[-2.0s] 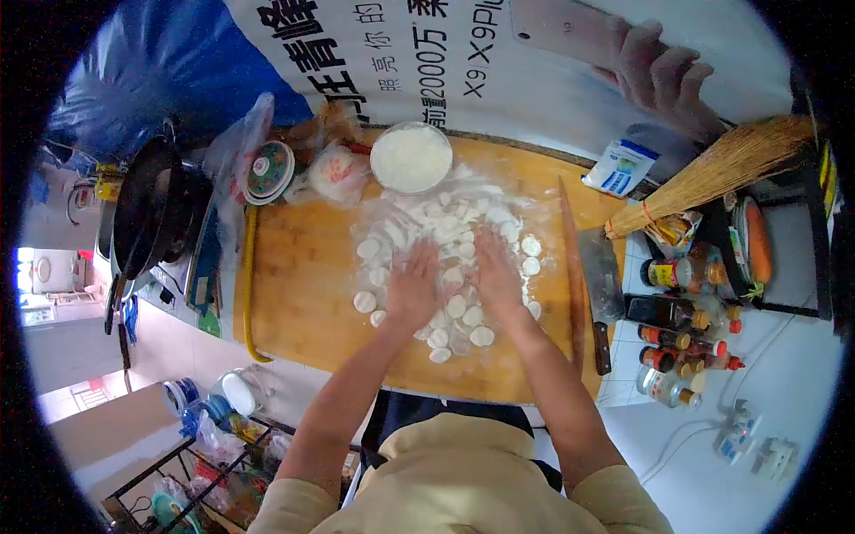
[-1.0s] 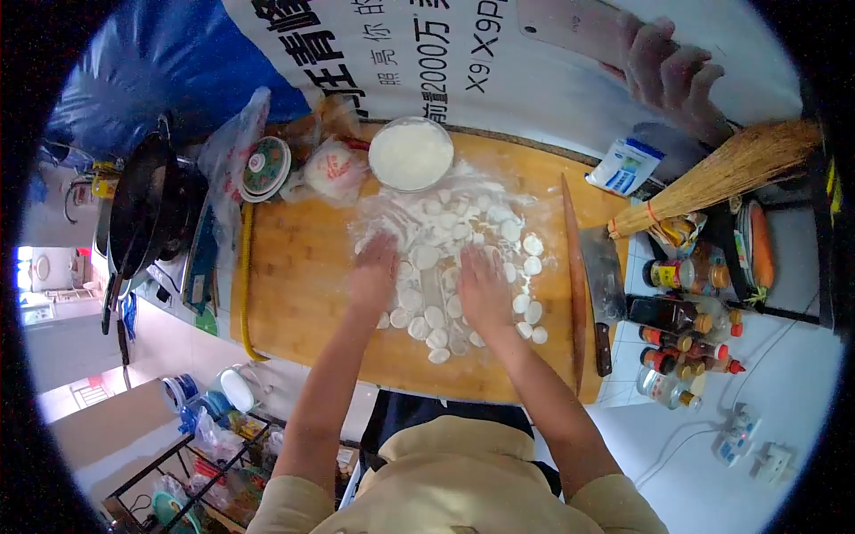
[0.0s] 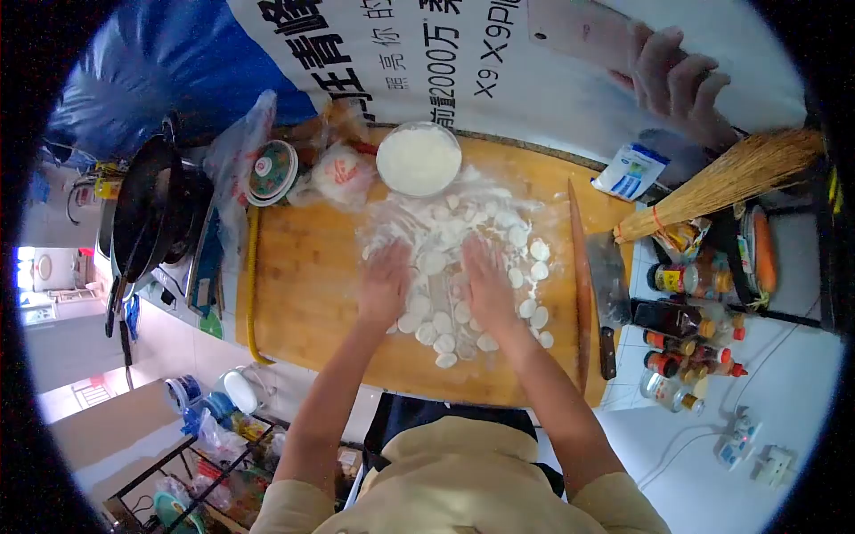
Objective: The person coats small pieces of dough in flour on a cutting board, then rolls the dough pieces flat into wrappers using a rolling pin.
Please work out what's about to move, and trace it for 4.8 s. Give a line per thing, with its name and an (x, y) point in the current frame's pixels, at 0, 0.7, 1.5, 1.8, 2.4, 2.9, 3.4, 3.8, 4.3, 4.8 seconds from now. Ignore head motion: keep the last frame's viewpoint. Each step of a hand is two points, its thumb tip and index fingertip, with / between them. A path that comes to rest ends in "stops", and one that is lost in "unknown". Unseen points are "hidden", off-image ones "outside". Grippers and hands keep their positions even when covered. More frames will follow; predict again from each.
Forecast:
heap of floured dough pieces: (450, 276) (452, 275) (455, 277) (456, 275) (453, 276) (449, 274) (450, 273) (451, 270) (452, 260) (452, 250)
left hand: (407, 276)/(405, 248) (422, 289)/(408, 249) (457, 249)/(446, 208) unknown
right hand: (456, 286)/(469, 247) (485, 233)/(492, 204) (476, 238)/(466, 209) (485, 250)/(475, 220) (482, 245)/(473, 218) (455, 207)/(453, 195) (467, 222)/(460, 187) (470, 236)/(479, 200) (473, 296)/(495, 264) (463, 307)/(457, 271)

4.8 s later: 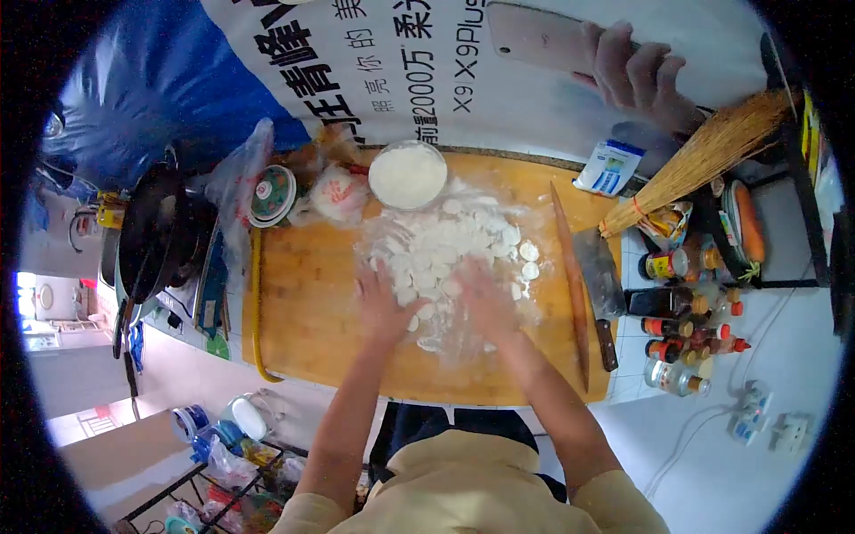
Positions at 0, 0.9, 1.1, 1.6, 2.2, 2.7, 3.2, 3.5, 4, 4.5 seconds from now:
tapered wooden rolling pin: (574, 283) (574, 283) (574, 283) (574, 283) (574, 283) (574, 283) (574, 283) (571, 283) (463, 320) (428, 364)
heap of floured dough pieces: (445, 258) (455, 256) (456, 270) (457, 283) (460, 269) (448, 264) (466, 261) (476, 244) (459, 250) (459, 250)
left hand: (422, 302)/(378, 262) (412, 255)/(390, 235) (434, 241)/(412, 222) (413, 230)/(413, 227) (460, 266)/(442, 244) (432, 302)/(415, 278) (459, 290)/(433, 251) (465, 262)/(440, 230) (417, 347)/(423, 321) (386, 373)/(385, 361)
right hand: (460, 311)/(451, 277) (472, 195)/(470, 171) (444, 223)/(430, 205) (442, 242)/(426, 230) (481, 250)/(469, 236) (457, 326)/(438, 298) (523, 293)/(529, 264) (577, 337)/(594, 322) (512, 376)/(520, 359) (509, 313)/(496, 304)

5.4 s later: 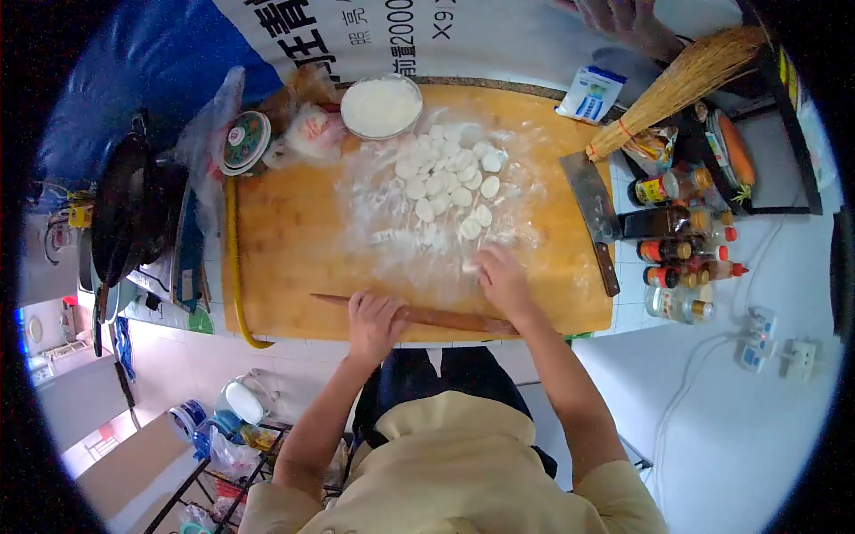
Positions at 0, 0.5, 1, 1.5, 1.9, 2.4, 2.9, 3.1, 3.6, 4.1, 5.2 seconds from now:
tapered wooden rolling pin: (427, 316) (438, 311) (450, 286) (446, 296) (446, 296) (443, 273) (444, 274) (436, 297) (443, 270) (439, 278) (435, 267)
round white dough piece: (472, 266) (467, 286) (467, 284) (467, 282) (466, 281) (462, 286) (462, 285) (461, 284) (462, 285) (462, 280) (460, 270)
left hand: (403, 317)/(400, 306) (406, 314)/(405, 299) (404, 292)/(393, 257) (385, 288)/(370, 245) (383, 305)/(372, 260) (378, 276)/(362, 233) (374, 259)/(361, 215) (374, 304)/(367, 262) (370, 264)/(359, 221) (368, 267)/(354, 223) (365, 258)/(348, 219)
right hand: (480, 271)/(482, 256) (483, 292)/(475, 276) (523, 274)/(526, 247) (509, 279)/(515, 250) (506, 283)/(511, 250) (511, 257)/(517, 226) (512, 263)/(518, 233) (506, 291)/(510, 260) (510, 262)/(519, 229) (507, 263)/(513, 233) (506, 249)/(507, 215)

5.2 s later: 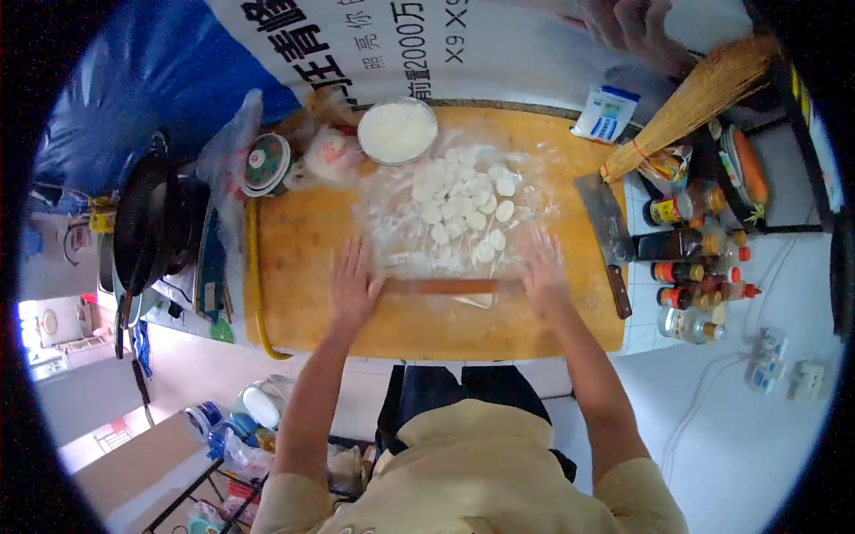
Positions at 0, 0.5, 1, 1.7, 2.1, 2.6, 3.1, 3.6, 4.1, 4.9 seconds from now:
tapered wooden rolling pin: (450, 287) (440, 326) (422, 345) (437, 349) (455, 341) (455, 303) (453, 306) (447, 319) (449, 299) (449, 292)
round white dough piece: (474, 292) (470, 296) (446, 290) (388, 247) stops
round white dough piece: (484, 252) (484, 252) (484, 252) (485, 284) (484, 293) (472, 309) stops
left hand: (383, 279)/(366, 241) (384, 334)/(382, 320) (375, 354)/(374, 344) (384, 354)/(385, 341) (398, 341)/(401, 330) (399, 306)/(386, 275) (392, 310)/(369, 270) (389, 339)/(371, 296) (387, 308)/(364, 268) (382, 285)/(364, 242)
right hand: (520, 272)/(521, 239) (494, 300)/(500, 277) (449, 287)/(452, 277) (492, 289)/(489, 281) (486, 298)/(485, 284) (529, 281)/(533, 257) (518, 298)/(524, 266) (518, 298)/(513, 270) (517, 283)/(515, 250) (521, 278)/(522, 247)

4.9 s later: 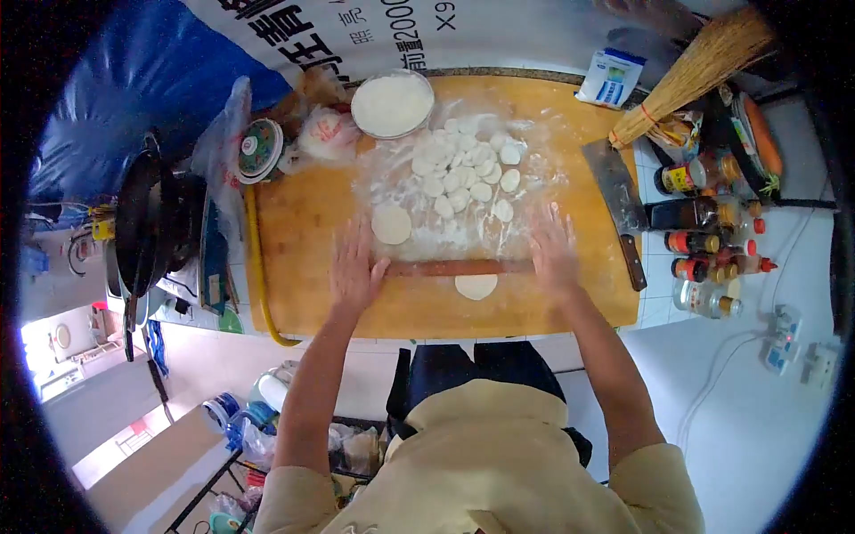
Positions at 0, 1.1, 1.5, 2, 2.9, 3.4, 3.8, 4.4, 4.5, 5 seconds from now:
tapered wooden rolling pin: (456, 267) (454, 297) (443, 310) (426, 328) (435, 334) (448, 302) (457, 289) (454, 267) (452, 284) (450, 303)
round white dough piece: (476, 283) (476, 275) (470, 280) (468, 290) (401, 221) stops
round white dough piece: hidden (444, 207) (444, 207) (444, 207) (450, 257) (472, 283) stops
left hand: (386, 264)/(364, 220) (384, 305)/(380, 277) (381, 321)/(380, 311) (373, 342)/(369, 336) (382, 342)/(382, 334) (383, 316)/(382, 305) (398, 306)/(376, 263) (398, 276)/(371, 232) (396, 299)/(371, 255) (392, 330)/(379, 286)
right hand: (531, 250)/(531, 218) (525, 290)/(529, 261) (482, 272)/(487, 260) (470, 278)/(471, 266) (468, 273)/(460, 260) (496, 284)/(491, 263) (524, 271)/(522, 246) (516, 249)/(519, 214) (520, 272)/(519, 244) (519, 291)/(512, 263)

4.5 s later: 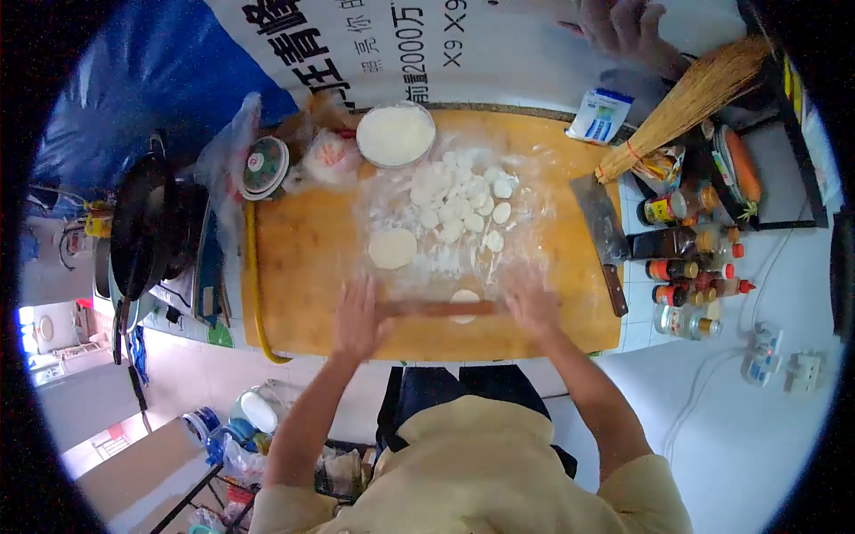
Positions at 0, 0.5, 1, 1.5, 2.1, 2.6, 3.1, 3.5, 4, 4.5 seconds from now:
tapered wooden rolling pin: (444, 308) (441, 327) (439, 303) (441, 293) (436, 320) (435, 300) (432, 286) (428, 330) (418, 348) (421, 352)
round white dough piece: (464, 306) (461, 308) (462, 307) (461, 307) (459, 301) (456, 300) (454, 299) (453, 299) (448, 298) (392, 246)
left hand: (390, 322)/(368, 278) (385, 351)/(374, 309) (379, 300)/(357, 259) (375, 294)/(349, 254) (376, 333)/(361, 292) (374, 315)/(353, 276) (368, 285)/(345, 248) (372, 344)/(366, 330) (367, 362)/(363, 352) (372, 367)/(368, 354)
right hand: (508, 299)/(508, 273) (507, 317)/(501, 290) (502, 293)/(499, 268) (501, 270)/(504, 236) (502, 304)/(498, 270) (499, 279)/(494, 245) (496, 266)/(498, 231) (502, 303)/(503, 276) (450, 288)/(453, 278) (433, 222)/(434, 209)

